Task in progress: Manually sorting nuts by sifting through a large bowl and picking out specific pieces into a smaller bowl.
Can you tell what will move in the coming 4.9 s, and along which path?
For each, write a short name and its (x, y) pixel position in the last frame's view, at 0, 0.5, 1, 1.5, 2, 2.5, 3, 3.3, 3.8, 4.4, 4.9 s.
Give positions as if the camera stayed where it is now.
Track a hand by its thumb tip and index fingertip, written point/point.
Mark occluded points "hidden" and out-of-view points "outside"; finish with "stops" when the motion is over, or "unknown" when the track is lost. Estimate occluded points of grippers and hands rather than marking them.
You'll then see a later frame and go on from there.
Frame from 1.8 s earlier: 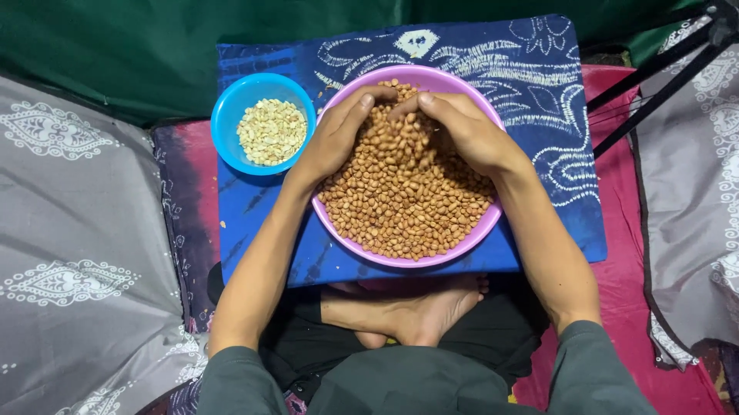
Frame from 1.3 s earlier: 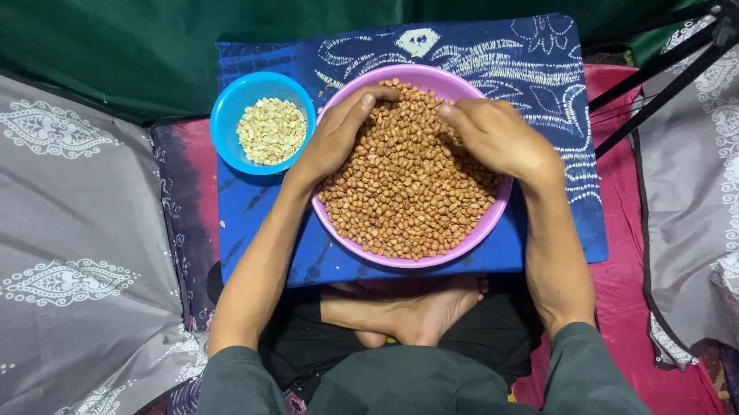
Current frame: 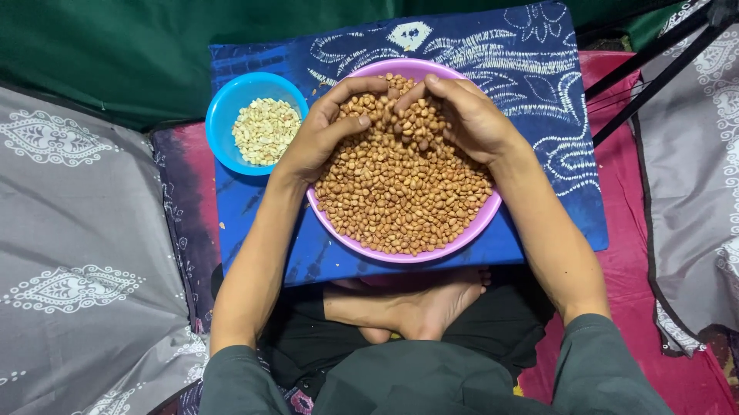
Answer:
brown peanuts: (402, 124) (400, 152) (390, 170) (390, 170) (390, 170) (404, 152) (389, 173) (395, 171) (378, 176) (384, 186) (384, 186)
left hand: (367, 127)/(381, 87) (351, 114)/(380, 93) (359, 117)/(385, 97) (357, 115)/(383, 94) (356, 113)/(382, 91) (351, 105)/(377, 77) (352, 105)/(377, 80) (358, 106)/(374, 76) (360, 109)/(375, 81) stops
right hand: (428, 80)/(402, 103) (438, 72)/(410, 97) (401, 157)/(400, 149) (393, 160)/(395, 150) (410, 136)/(409, 135) (350, 211)/(344, 199) (398, 148)/(399, 139) (419, 133)/(411, 120) (394, 191)/(398, 188) (391, 189)/(377, 180) (370, 198)/(373, 192)

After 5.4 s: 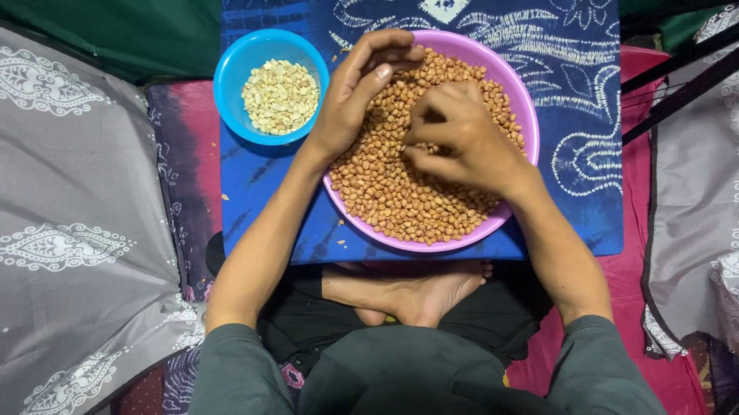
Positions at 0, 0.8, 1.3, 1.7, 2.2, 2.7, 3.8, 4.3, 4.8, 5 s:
left hand: (393, 74)/(409, 37) (322, 230)/(324, 209) (341, 239)/(338, 232) (347, 210)/(345, 199) (391, 193)/(397, 177) (436, 226)/(432, 169) (419, 167)/(396, 139) unknown
right hand: (404, 155)/(410, 153) (353, 72)/(361, 70) (478, 71)/(480, 70) (475, 74)/(474, 74) (465, 86)/(466, 82) (466, 79)/(467, 78) unknown

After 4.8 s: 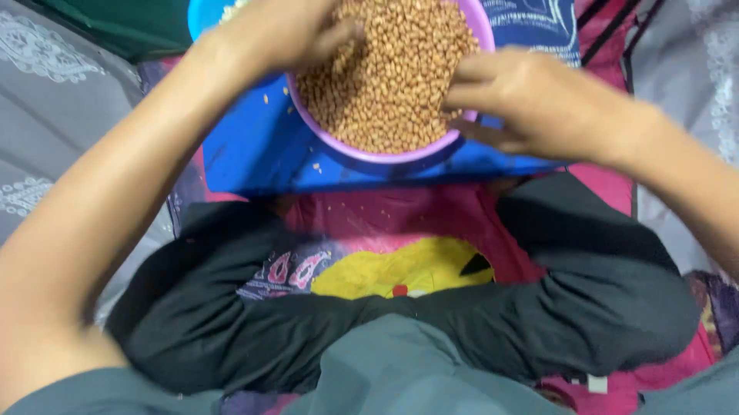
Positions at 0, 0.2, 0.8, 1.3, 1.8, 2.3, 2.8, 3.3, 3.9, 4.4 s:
brown peanuts: (390, 69) (390, 69) (382, 45) (387, 52) (390, 8) (395, 37) (403, 33) (390, 40) (386, 21) (383, 32)
left hand: (351, 30)/(343, 21) (346, 104)/(360, 28) (372, 121)/(395, 17) (365, 57)/outside (371, 68)/(395, 67) (388, 125)/(392, 117) (354, 28)/outside (370, 43)/outside (341, 10)/outside (333, 6)/outside
right hand: (465, 124)/(455, 112) (428, 125)/(409, 100) (414, 111)/(387, 58) (405, 52)/(390, 16) (437, 72)/(422, 74) (427, 114)/(416, 113) (454, 15)/(447, 0) (409, 3)/(394, 21) outside outside

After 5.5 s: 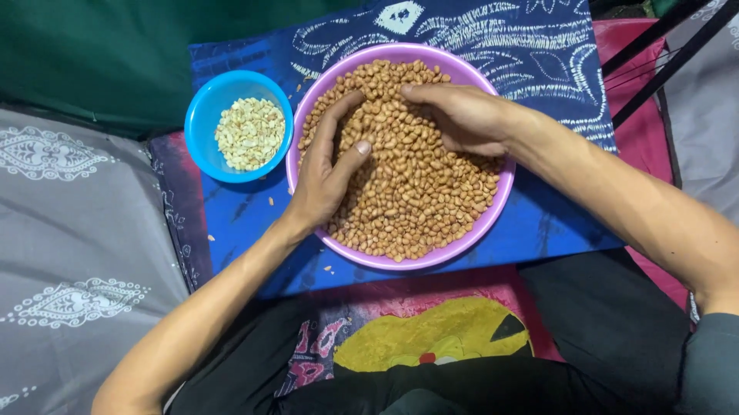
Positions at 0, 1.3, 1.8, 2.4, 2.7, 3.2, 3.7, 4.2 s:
brown peanuts: (398, 138) (402, 154) (401, 151) (390, 133) (370, 139) (387, 164) (384, 153) (385, 141)
left hand: (370, 142)/(360, 91) (348, 135)/(373, 108) (344, 131)/(369, 110) (337, 132)/(364, 103) (328, 131)/(360, 106) (324, 132)/(358, 110) (351, 139)/(356, 100) (354, 155)/(353, 101)
right hand: (390, 85)/(386, 101) (431, 39)/(411, 59) (397, 79)/(375, 77) (393, 69)/(376, 98) (367, 80)/(341, 117) (437, 70)/(409, 89) (409, 108)/(404, 117) (398, 93)/(384, 107)

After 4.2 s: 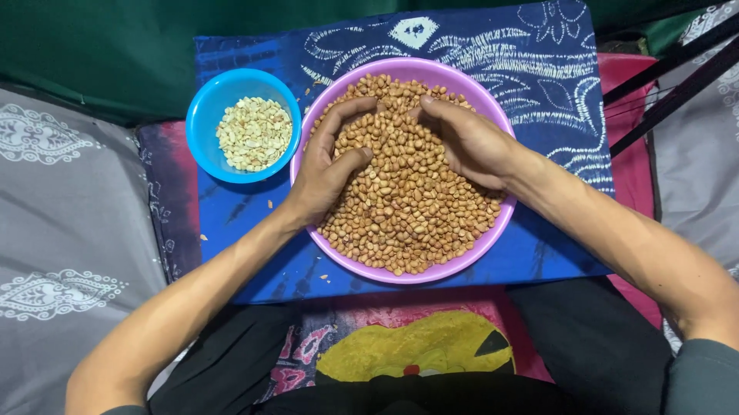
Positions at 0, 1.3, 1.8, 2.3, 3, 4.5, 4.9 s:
left hand: (371, 155)/(374, 102) (394, 170)/(379, 98) (379, 142)/(382, 106) (386, 177)/(379, 98) (364, 129)/(389, 117) (369, 129)/(385, 113) (384, 143)/(389, 107)
right hand: (419, 98)/(400, 110) (405, 156)/(392, 126) (413, 143)/(400, 130) (406, 183)/(398, 124) (420, 130)/(407, 134) (420, 122)/(408, 127) (430, 110)/(408, 125)

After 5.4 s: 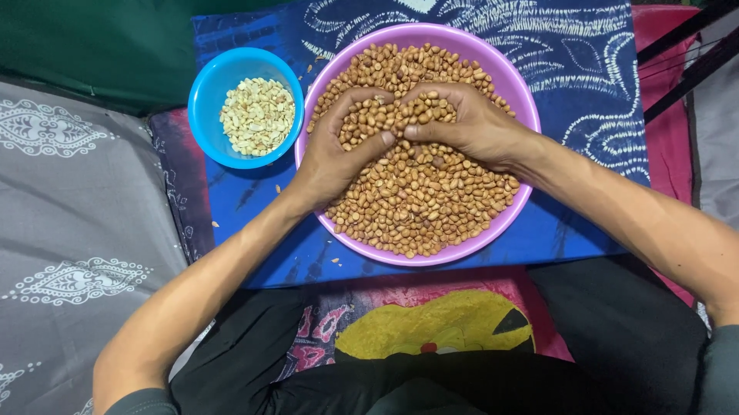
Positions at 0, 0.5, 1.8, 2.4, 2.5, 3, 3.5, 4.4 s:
brown peanuts: (395, 118) (394, 122) (374, 119) (379, 117) (379, 117) (384, 115) stops
left hand: (390, 141)/(385, 92) (362, 110)/(385, 95) (364, 147)/(377, 85) (370, 147)/(386, 83) (371, 145)/(388, 85) (366, 129)/(393, 80) (368, 139)/(392, 90) (365, 140)/(392, 90)
right hand: (408, 139)/(397, 115) (419, 102)/(410, 114) (404, 152)/(398, 147) (406, 146)/(407, 137) (407, 147)/(408, 138) (415, 145)/(413, 136) (414, 153)/(416, 144) (419, 138)/(421, 136)

